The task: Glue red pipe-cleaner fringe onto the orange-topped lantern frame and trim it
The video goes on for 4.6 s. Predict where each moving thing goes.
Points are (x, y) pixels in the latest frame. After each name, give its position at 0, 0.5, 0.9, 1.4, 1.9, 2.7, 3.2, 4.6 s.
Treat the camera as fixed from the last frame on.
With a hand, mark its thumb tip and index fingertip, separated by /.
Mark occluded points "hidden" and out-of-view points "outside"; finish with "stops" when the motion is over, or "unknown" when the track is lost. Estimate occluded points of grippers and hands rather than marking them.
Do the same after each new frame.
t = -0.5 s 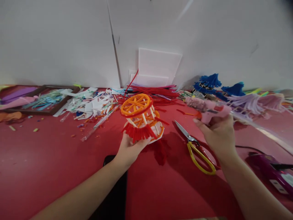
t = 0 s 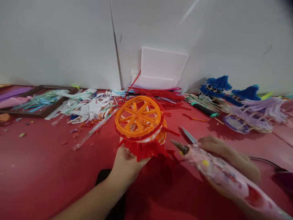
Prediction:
orange-topped lantern frame with red fringe: (141, 126) (149, 127) (147, 126) (150, 128) (151, 129) (151, 128) (148, 127) (147, 126)
pink hot glue gun: (222, 175) (222, 176) (222, 177) (225, 180) (228, 183) (227, 186) (228, 182) (223, 182)
left hand: (157, 155)/(146, 139) (159, 155)/(145, 137) (161, 155)/(146, 139) (161, 156)/(150, 139) (161, 159)/(155, 142) (163, 156)/(154, 139) (160, 155)/(153, 143) (158, 150)/(147, 136)

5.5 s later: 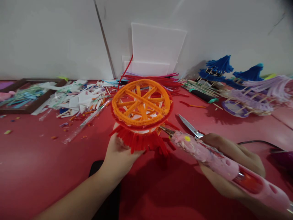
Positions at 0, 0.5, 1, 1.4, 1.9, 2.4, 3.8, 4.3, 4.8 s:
orange-topped lantern frame with red fringe: (141, 114) (139, 114) (136, 113) (141, 115) (140, 115) (138, 115) (141, 114) (134, 113) (129, 111)
pink hot glue gun: (223, 166) (224, 166) (220, 168) (224, 166) (225, 166) (226, 167) (221, 169) (220, 174) hidden
left hand: (152, 144)/(142, 129) (152, 144)/(141, 128) (149, 141)/(136, 128) (152, 145)/(139, 132) (150, 143)/(135, 132) (150, 143)/(135, 129) (151, 147)/(139, 131) (150, 143)/(140, 127) (145, 134)/(135, 122)
right hand: (205, 152)/(204, 158) (203, 153)/(205, 158) (201, 153)/(198, 149) (203, 154)/(202, 155) (205, 152)/(206, 157) (202, 152)/(204, 156) (200, 154)/(204, 158) (201, 155)/(198, 152) unknown

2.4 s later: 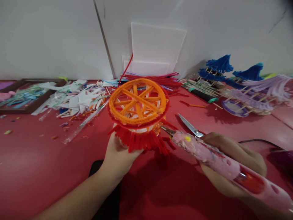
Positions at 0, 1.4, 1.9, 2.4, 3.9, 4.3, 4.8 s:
orange-topped lantern frame with red fringe: (138, 114) (140, 114) (133, 113) (128, 110) (131, 112) (137, 118) (147, 120)
pink hot glue gun: (224, 166) (219, 168) (218, 172) hidden (209, 115) stops
short red pipe-cleaner piece: hidden hidden hidden hidden hidden (190, 132) (174, 133)
left hand: (149, 142)/(134, 129) (150, 146)/(139, 131) (149, 142)/(140, 127) (145, 133)/(134, 121) (147, 136)/(137, 124) (152, 147)/(135, 126) (156, 156)/(132, 119)
right hand: (201, 152)/(204, 155) (199, 153)/(203, 158) (200, 155)/(197, 152) unknown

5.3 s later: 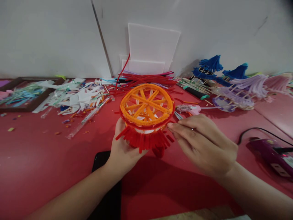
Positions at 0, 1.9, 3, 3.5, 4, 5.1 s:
left hand: (154, 146)/(133, 116) (157, 145)/(146, 135) (154, 142)/(133, 116) (154, 144)/(138, 120) (161, 150)/(155, 141) (160, 148)/(157, 132)
right hand: (174, 129)/(170, 131) (175, 135)/(179, 132) (177, 132)/(173, 132) (173, 133)/(169, 131) (174, 135)/(173, 136) unknown

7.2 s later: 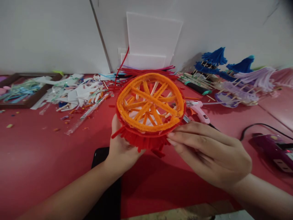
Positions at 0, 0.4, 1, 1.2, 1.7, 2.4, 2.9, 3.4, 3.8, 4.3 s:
orange-topped lantern frame with red fringe: (149, 111) (150, 111) (151, 111) (151, 111) (153, 113) (132, 106) (134, 107) (143, 109) (152, 113) (152, 113)
short red pipe-cleaner piece: (166, 138) (166, 135) (165, 139) (165, 141) (166, 145) hidden hidden hidden hidden hidden
short red pipe-cleaner piece: hidden hidden hidden hidden hidden hidden (161, 138) (179, 143) (171, 132) (170, 131)
right hand: (177, 138)/(169, 140) (176, 136)/(175, 139) unknown

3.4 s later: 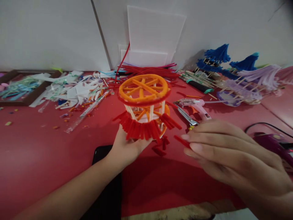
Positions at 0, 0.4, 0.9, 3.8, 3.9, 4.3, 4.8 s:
orange-topped lantern frame with red fringe: (144, 106) (154, 110) (153, 110) (151, 110) (151, 110) (150, 109) (151, 111)
short red pipe-cleaner piece: (182, 142) (173, 130) (172, 129) hidden hidden hidden hidden
left hand: (156, 137)/(149, 124) (163, 144)/(160, 129) (162, 143)/(159, 131) (158, 138)/(149, 129) (158, 138)/(150, 127) (159, 140)/(150, 122) (161, 143)/(155, 127)
right hand: (188, 152)/(186, 152) (179, 141)/(174, 138) (178, 143)/(172, 144) (178, 132)/(176, 127) (178, 133)/(176, 127) (176, 132)/(172, 132) (176, 135)/(172, 135)

